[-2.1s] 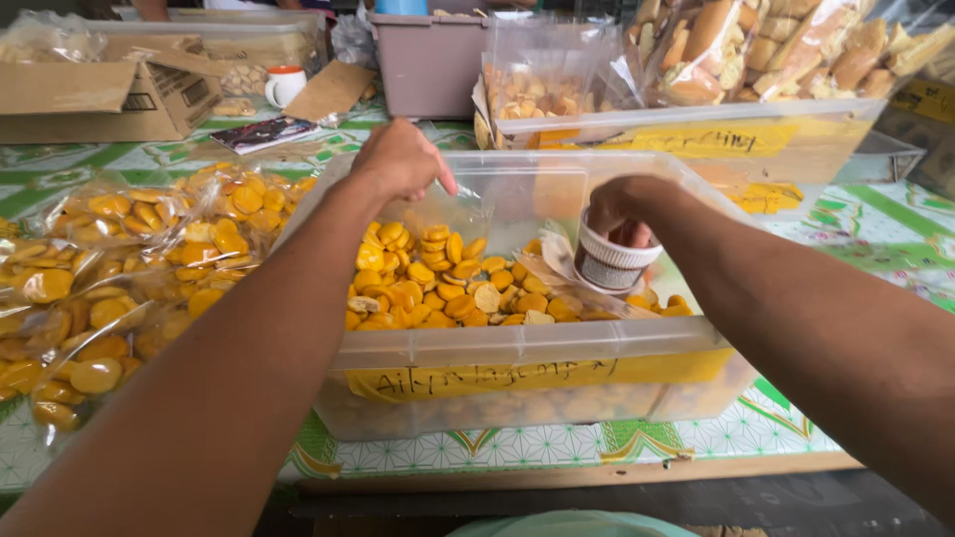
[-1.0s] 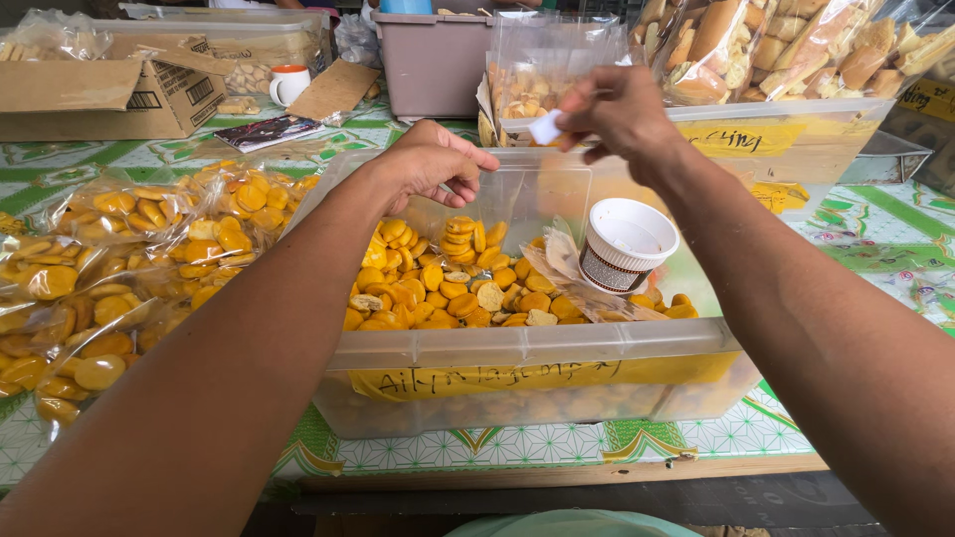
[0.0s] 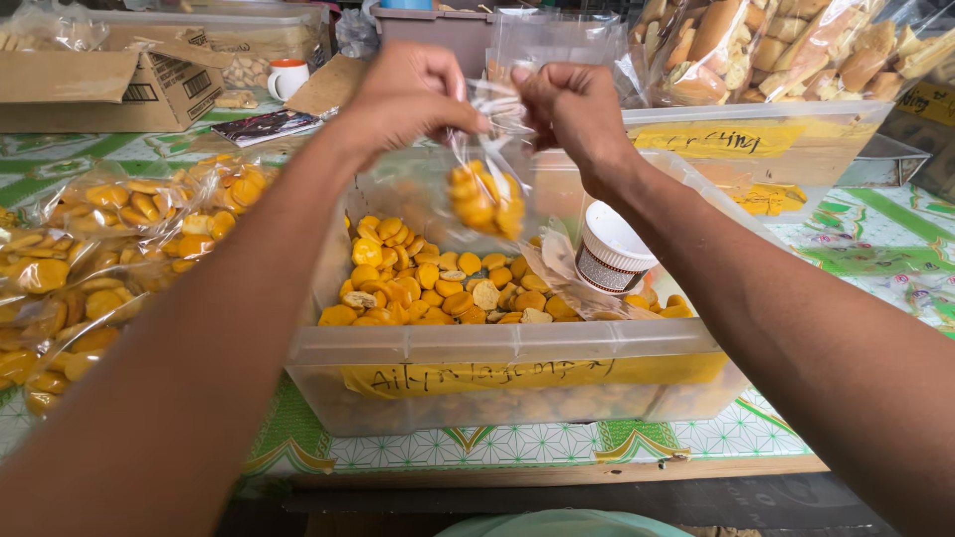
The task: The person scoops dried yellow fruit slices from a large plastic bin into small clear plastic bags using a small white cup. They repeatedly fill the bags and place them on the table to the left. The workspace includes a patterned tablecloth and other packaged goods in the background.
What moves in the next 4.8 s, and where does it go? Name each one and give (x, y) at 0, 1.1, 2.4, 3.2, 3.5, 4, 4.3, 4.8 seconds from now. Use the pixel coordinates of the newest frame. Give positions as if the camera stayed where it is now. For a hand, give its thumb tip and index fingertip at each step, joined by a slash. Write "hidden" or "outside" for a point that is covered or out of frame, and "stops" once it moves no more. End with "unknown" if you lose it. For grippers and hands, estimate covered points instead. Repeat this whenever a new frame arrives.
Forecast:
clear plastic bag of yellow slices: (486, 182) (258, 189) stops
small clear plastic bag: hidden hidden (494, 138) (468, 151) (473, 182) (442, 215) (440, 215) (439, 223)
handful of round yellow slices: hidden hidden hidden hidden hidden (538, 290) (523, 247) (517, 286)
left hand: (480, 123)/(456, 105) (314, 129)/(322, 115) (480, 92)/(473, 134) (436, 58)/(441, 127) (446, 109)/(431, 171) (416, 176)/(426, 179) stops
right hand: (516, 73)/(528, 112) (535, 284)/(565, 272) (514, 82)/(516, 107) (484, 97)/(513, 137) (484, 124)/(507, 144) (528, 308)/(527, 290) (509, 248)/(507, 249) (510, 308)/(527, 286)

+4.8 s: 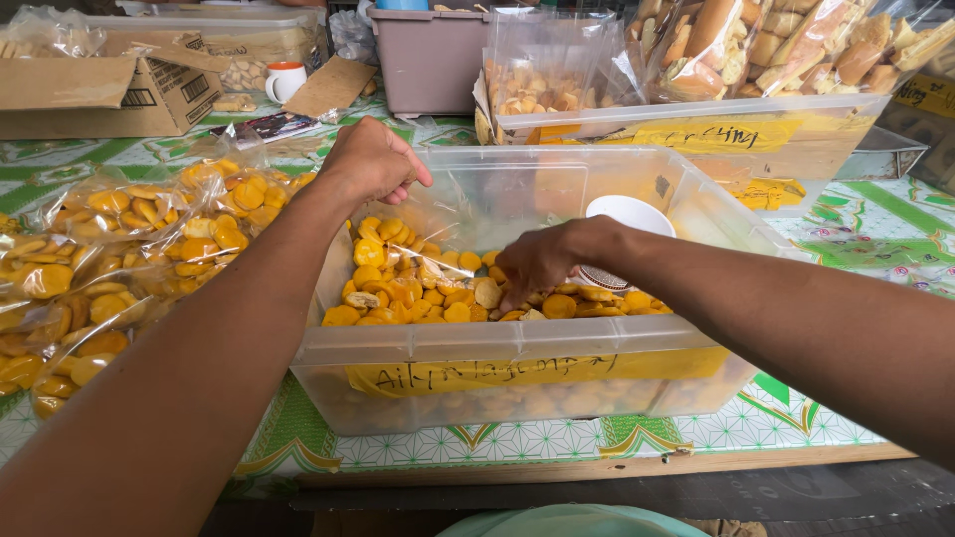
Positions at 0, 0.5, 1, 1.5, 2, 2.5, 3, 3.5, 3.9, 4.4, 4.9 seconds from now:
small clear plastic bag: (436, 221) (438, 221) (440, 222) (438, 222) (443, 226) (460, 241) (455, 207) (439, 194) (438, 199) (440, 200) (442, 207)
handful of round yellow slices: (515, 283) (502, 157) (537, 209) (540, 251) (515, 152) (503, 185) (452, 214) (438, 203) (438, 207) stops
handful of round yellow slices: hidden hidden hidden hidden hidden hidden hidden hidden hidden (469, 300) (465, 167)
left hand: (406, 175)/(424, 177) (406, 176)/(427, 181) (410, 179)/(428, 185) (412, 181)/(428, 187) (421, 184)/(434, 183) (451, 225)/(472, 199) (433, 187)/(443, 165) (414, 165)/(426, 152) (413, 174)/(427, 158) stops
right hand: (509, 305)/(525, 284) (497, 149)/(485, 164) (489, 211)/(512, 217) (512, 273)/(520, 269) (507, 116)/(475, 147) (493, 134)/(471, 188) (486, 173)/(474, 183) (452, 326)/(432, 284) (470, 330)/(455, 301) (459, 324)/(438, 311) (471, 107)/(444, 149)

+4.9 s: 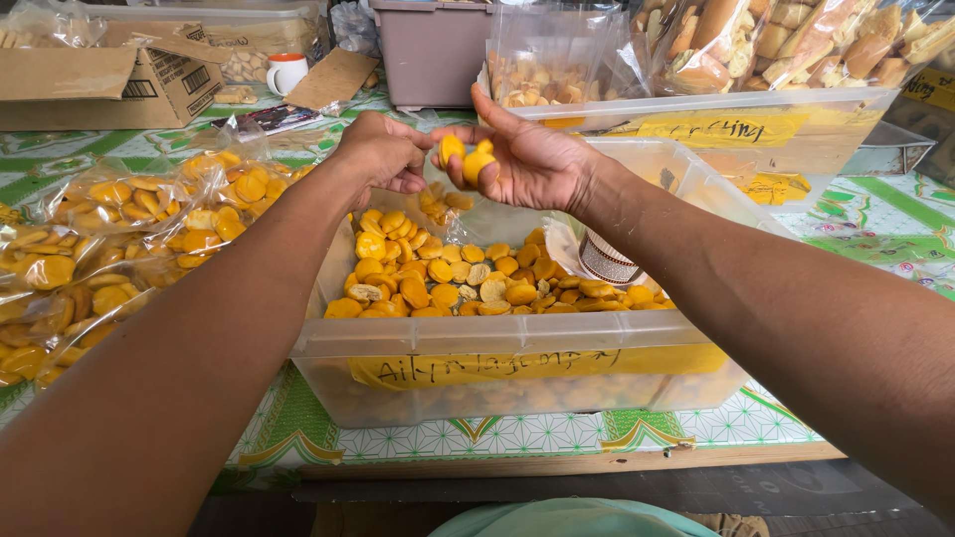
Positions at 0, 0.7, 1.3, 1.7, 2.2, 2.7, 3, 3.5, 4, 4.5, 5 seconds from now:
small clear plastic bag: (443, 200) (443, 197) (436, 189) (457, 229) (460, 213) (453, 217) (458, 226) (457, 226) (454, 228) (463, 233) (458, 234)
handful of round yellow slices: (467, 158) (443, 203) hidden hidden hidden hidden hidden hidden hidden hidden hidden
handful of round yellow slices: hidden (437, 290) (445, 247) (479, 169) (454, 184) hidden hidden hidden hidden hidden hidden
small white paper label: hidden hidden hidden hidden hidden hidden hidden hidden (629, 226) (514, 113) (479, 220)
left hand: (415, 166)/(430, 150) (416, 169)/(429, 151) (418, 172)/(430, 154) (440, 200)/(458, 187) (437, 176)/(457, 163) (417, 162)/(454, 154) (423, 171)/(445, 175) (432, 172)/(449, 164) (432, 175)/(451, 166) (448, 177)/(468, 168) (440, 175)/(470, 164)
right hand: (474, 97)/(446, 140) (397, 306)/(420, 299) (412, 239)/(416, 256) (462, 131)/(447, 165) (475, 162)/(462, 170) (479, 202)/(478, 201) (479, 193)/(487, 186) (628, 243)/(631, 238) (626, 219)/(622, 213) (537, 114)/(537, 114) (488, 186)/(489, 190)

